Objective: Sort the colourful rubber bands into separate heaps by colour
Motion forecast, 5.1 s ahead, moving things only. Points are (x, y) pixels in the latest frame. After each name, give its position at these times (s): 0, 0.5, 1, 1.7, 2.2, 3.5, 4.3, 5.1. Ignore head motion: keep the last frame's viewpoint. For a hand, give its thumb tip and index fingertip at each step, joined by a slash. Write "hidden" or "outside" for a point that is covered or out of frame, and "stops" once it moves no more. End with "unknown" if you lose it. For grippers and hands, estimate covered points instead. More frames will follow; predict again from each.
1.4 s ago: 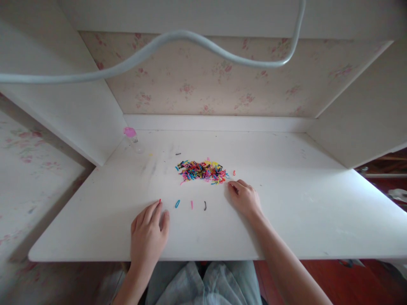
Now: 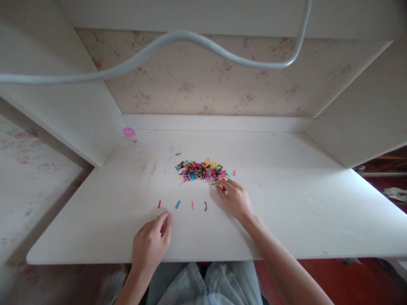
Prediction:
yellow rubber band: hidden hidden (212, 168) (223, 203) stops
black rubber band: (178, 154) (178, 154) (178, 154) (178, 154) (178, 154) (178, 155) (202, 193) (206, 205)
left hand: (169, 220)/(168, 216) (168, 220)/(169, 216) (169, 220)/(169, 217) (170, 221)/(171, 218) (170, 219)/(170, 215) (178, 156)/(176, 152) (200, 193)/(200, 194) (204, 205)/(202, 207)
right hand: (220, 185)/(218, 184) (203, 177)/(203, 180) (212, 171)/(209, 173) (227, 211)/(223, 212) (227, 212)/(223, 212) (235, 202)/(229, 208) (233, 204)/(228, 210) (233, 206)/(227, 211)

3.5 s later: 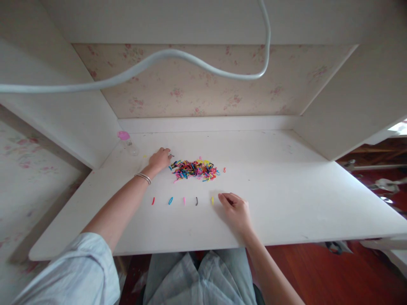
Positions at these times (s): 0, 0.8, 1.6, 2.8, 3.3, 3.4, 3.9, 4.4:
black rubber band: (172, 156) (192, 189) (196, 199) stops
orange-red rubber band: (225, 170) (225, 170) (225, 170) (225, 170) (225, 170) (225, 170) (225, 170) (171, 199)
left hand: (171, 156)/(170, 152) (190, 188)/(191, 190) (194, 199)/(193, 202) (193, 202)/(195, 207) (150, 209)/(149, 206) (145, 213)/(143, 210) (146, 218)/(144, 214) (147, 219)/(146, 215)
right hand: (222, 195)/(218, 201) (220, 197)/(217, 203) (220, 199)/(216, 204) (219, 200)/(216, 205) (220, 197)/(216, 201) (223, 191)/(219, 192) (226, 169)/(224, 170) (175, 199)/(172, 201)

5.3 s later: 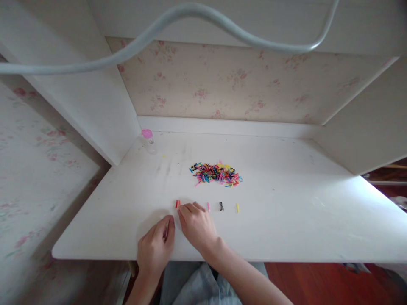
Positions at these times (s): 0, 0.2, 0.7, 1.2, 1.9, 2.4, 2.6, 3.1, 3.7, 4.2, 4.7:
pink rubber band: (198, 184) (198, 184) (198, 184) (198, 182) (205, 205) stops
yellow rubber band: hidden hidden hidden hidden hidden hidden hidden hidden hidden (236, 183) (242, 202)
left hand: (171, 224)/(170, 219) (171, 224)/(171, 218) (184, 209)/(183, 207) (198, 185)/(196, 187) (205, 207)/(202, 210) (209, 209)/(206, 213) (209, 210)/(206, 214) (174, 211)/(171, 209) (173, 215)/(170, 214) stops
right hand: (182, 213)/(181, 217) (195, 219)/(192, 223) (251, 211)/(248, 212) (249, 213)/(245, 214) (250, 214)/(245, 215) (250, 215)/(245, 216) (250, 214)/(245, 216) (250, 215)/(244, 216) (236, 191)/(233, 190) (239, 186)/(235, 188) (248, 207)/(243, 206)

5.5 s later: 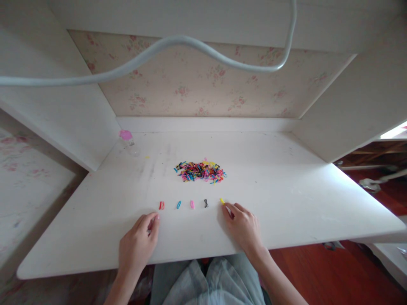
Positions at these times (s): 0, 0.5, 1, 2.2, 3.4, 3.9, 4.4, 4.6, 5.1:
yellow rubber band: hidden hidden hidden (215, 184) (223, 201) stops
left hand: (157, 219)/(156, 216) (157, 220)/(156, 217) (157, 219)/(156, 216) (157, 220)/(156, 217) (158, 220)/(157, 216) (157, 220)/(157, 217) (157, 219)/(156, 216) (157, 219)/(156, 216) (194, 203)/(193, 204)
right hand: (226, 207)/(223, 207) (224, 206)/(223, 201) (225, 203)/(224, 208) (217, 187)/(217, 189) (225, 204)/(226, 208) (222, 203)/(224, 205) (223, 203)/(226, 209) (223, 202)/(226, 209) (242, 197)/(245, 212)

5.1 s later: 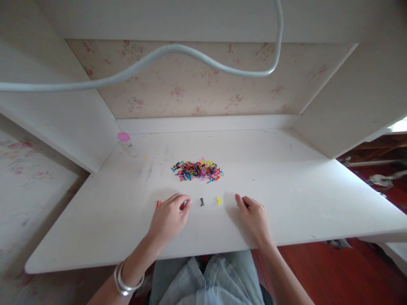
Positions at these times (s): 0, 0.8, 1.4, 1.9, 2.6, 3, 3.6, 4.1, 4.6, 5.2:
blue rubber band: hidden (202, 177) (170, 205) (174, 203) stops
light blue rubber band: hidden hidden (222, 174) (222, 174) (222, 174) (223, 174) (226, 177) (181, 205) (177, 203) (177, 204)
left hand: (188, 202)/(188, 203) (207, 182)/(206, 182) (167, 213)/(166, 210) (171, 211)/(171, 208) (171, 215)/(171, 209) (156, 223)/(156, 218) (160, 223)/(160, 219) stops
right hand: (237, 196)/(240, 211) (239, 196)/(237, 208) (237, 197)/(236, 208) (236, 197)/(236, 209) (234, 195)/(234, 204) (227, 178)/(224, 174) (229, 180)/(227, 181) (186, 209)/(185, 213) (181, 209)/(182, 214) (177, 211)/(180, 215)

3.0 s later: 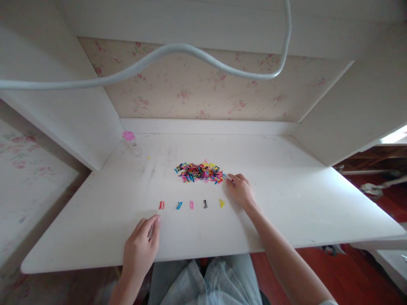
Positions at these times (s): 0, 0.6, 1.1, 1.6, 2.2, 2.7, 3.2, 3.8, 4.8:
light blue rubber band: (226, 176) (229, 179) (186, 205) (181, 203) (181, 205) (181, 204) (181, 204) (179, 204) (177, 204)
left hand: (160, 223)/(160, 218) (164, 223)/(164, 219) (164, 224)/(165, 219) (164, 224)/(165, 220) (165, 224)/(166, 221) (170, 220)/(172, 214) (176, 212)/(177, 211) (174, 213)/(177, 211) (171, 219)/(174, 214)
right hand: (230, 181)/(227, 177) (233, 183)/(230, 184) (191, 210)/(189, 214) (185, 210)/(185, 215) (181, 211)/(183, 215) (182, 209)/(183, 213) (184, 209)/(185, 213) (183, 208)/(183, 213) (182, 210)/(178, 209)

